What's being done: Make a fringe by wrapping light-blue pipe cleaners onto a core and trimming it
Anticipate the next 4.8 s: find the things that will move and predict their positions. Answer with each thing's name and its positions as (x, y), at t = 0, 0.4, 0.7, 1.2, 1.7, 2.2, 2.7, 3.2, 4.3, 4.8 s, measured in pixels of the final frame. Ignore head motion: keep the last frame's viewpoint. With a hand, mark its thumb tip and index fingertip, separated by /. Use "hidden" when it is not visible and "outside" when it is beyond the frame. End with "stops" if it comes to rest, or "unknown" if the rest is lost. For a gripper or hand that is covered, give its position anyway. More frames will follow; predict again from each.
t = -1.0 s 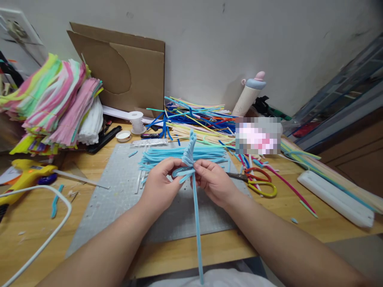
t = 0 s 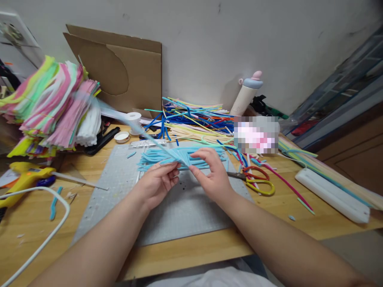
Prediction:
light-blue pipe cleaner fringe on a core: (184, 159) (189, 179) (189, 177) (188, 181) (187, 182) (188, 182) (191, 179) (190, 181) (188, 182) (189, 179)
left hand: (179, 164)/(177, 163) (183, 164)/(181, 170) (182, 163)/(181, 176) (178, 166)/(177, 164) (183, 167)/(178, 169) (184, 170)/(179, 172) (180, 166)/(178, 164) (179, 172)/(182, 173) (186, 173)/(181, 178) (183, 168)/(179, 173)
right hand: (192, 166)/(192, 158) (188, 174)/(185, 165) (186, 172)/(183, 169) (188, 169)/(182, 171) (186, 170)/(185, 173) (188, 167)/(187, 170) (193, 163)/(191, 167) (191, 165)/(187, 169) (188, 169)/(188, 174) (189, 168)/(191, 174)

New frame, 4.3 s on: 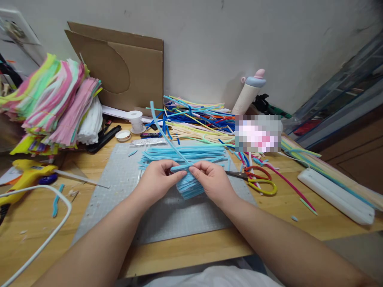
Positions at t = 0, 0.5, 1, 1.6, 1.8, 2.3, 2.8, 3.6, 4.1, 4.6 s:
left hand: (187, 172)/(182, 177) (184, 167)/(180, 171) (181, 167)/(172, 175) (183, 174)/(175, 177) (183, 167)/(179, 167) (181, 168)/(183, 167) (183, 169)/(183, 170) stops
right hand: (189, 168)/(189, 173) (191, 166)/(192, 172) (191, 165)/(193, 172) (194, 167)/(194, 172) (194, 164)/(195, 170) (193, 162)/(194, 167) stops

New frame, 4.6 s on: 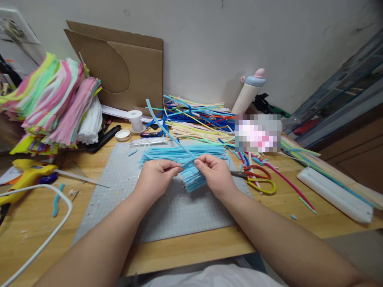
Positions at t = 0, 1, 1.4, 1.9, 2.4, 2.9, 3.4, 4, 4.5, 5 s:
light-blue pipe cleaner fringe on a core: (192, 175) (187, 178) (187, 179) (189, 182) (189, 181) (188, 180) (190, 172) (190, 173) (189, 181) (192, 175)
right hand: (195, 160)/(195, 166) (188, 168)/(190, 168) (188, 169)/(190, 170) (187, 168)/(188, 171) (189, 167)/(189, 168) (187, 168)/(190, 167) (193, 162)/(194, 165) (192, 165)/(193, 167) (190, 167)/(192, 171) (194, 161)/(196, 165)

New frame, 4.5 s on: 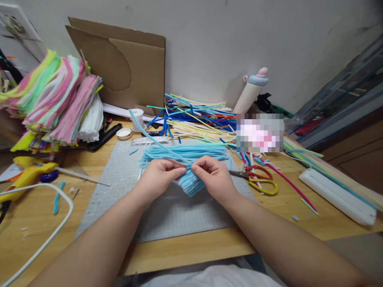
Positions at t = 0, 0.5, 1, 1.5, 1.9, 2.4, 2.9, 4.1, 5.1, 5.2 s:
light-blue pipe cleaner fringe on a core: (190, 180) (194, 175) (194, 174) (193, 176) (197, 179) (196, 184) (197, 182) (208, 190) (202, 193) (202, 193)
left hand: (187, 170)/(186, 171) (184, 163)/(183, 173) (189, 167)/(189, 160) (186, 164)/(183, 165) (192, 169)/(189, 162) (188, 163)/(186, 167) (191, 166)/(186, 169) (190, 171)/(191, 173) (195, 173)/(186, 179) (194, 173)/(185, 181)
right hand: (191, 167)/(194, 171) (196, 160)/(197, 165) (196, 160)/(197, 164) (193, 163)/(193, 159) (194, 162)/(193, 165) (192, 166)/(192, 168) (191, 166)/(192, 168) (192, 171)/(193, 178) (188, 175)/(194, 177) (189, 175)/(193, 178)

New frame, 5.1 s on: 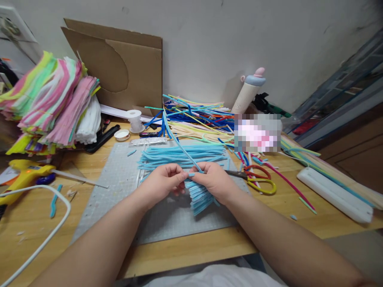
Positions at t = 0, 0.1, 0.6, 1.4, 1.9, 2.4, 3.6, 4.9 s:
light-blue pipe cleaner fringe on a core: (200, 194) (200, 194) (194, 182) (192, 207) (181, 207) (182, 207) (183, 207) (190, 207)
left hand: (193, 174)/(184, 180) (192, 174)/(183, 181) (186, 166)/(176, 174) (174, 214)/(176, 200) (168, 217)/(175, 207) (171, 215)/(174, 213) (167, 202)/(168, 204) (174, 213)/(175, 217)
right hand: (187, 176)/(192, 178) (187, 176)/(192, 179) (191, 167)/(186, 170) (182, 194)/(179, 196) (174, 222)/(172, 199) (180, 214)/(173, 203) (177, 216)/(177, 198) (165, 168)/(165, 166)

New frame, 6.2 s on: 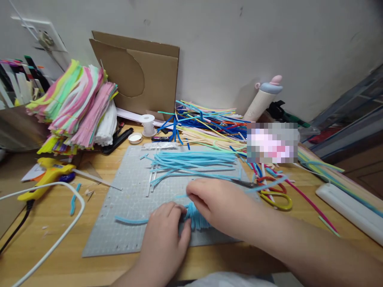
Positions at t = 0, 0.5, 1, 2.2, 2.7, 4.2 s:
single light-blue pipe cleaner: (239, 192) (196, 219) (192, 219) (189, 219) (191, 219) (186, 216)
right hand: (195, 197)/(197, 205) (199, 213)/(195, 218) (194, 219)/(185, 216) (183, 211)/(187, 217) (185, 210)/(188, 216) (181, 220)/(185, 220)

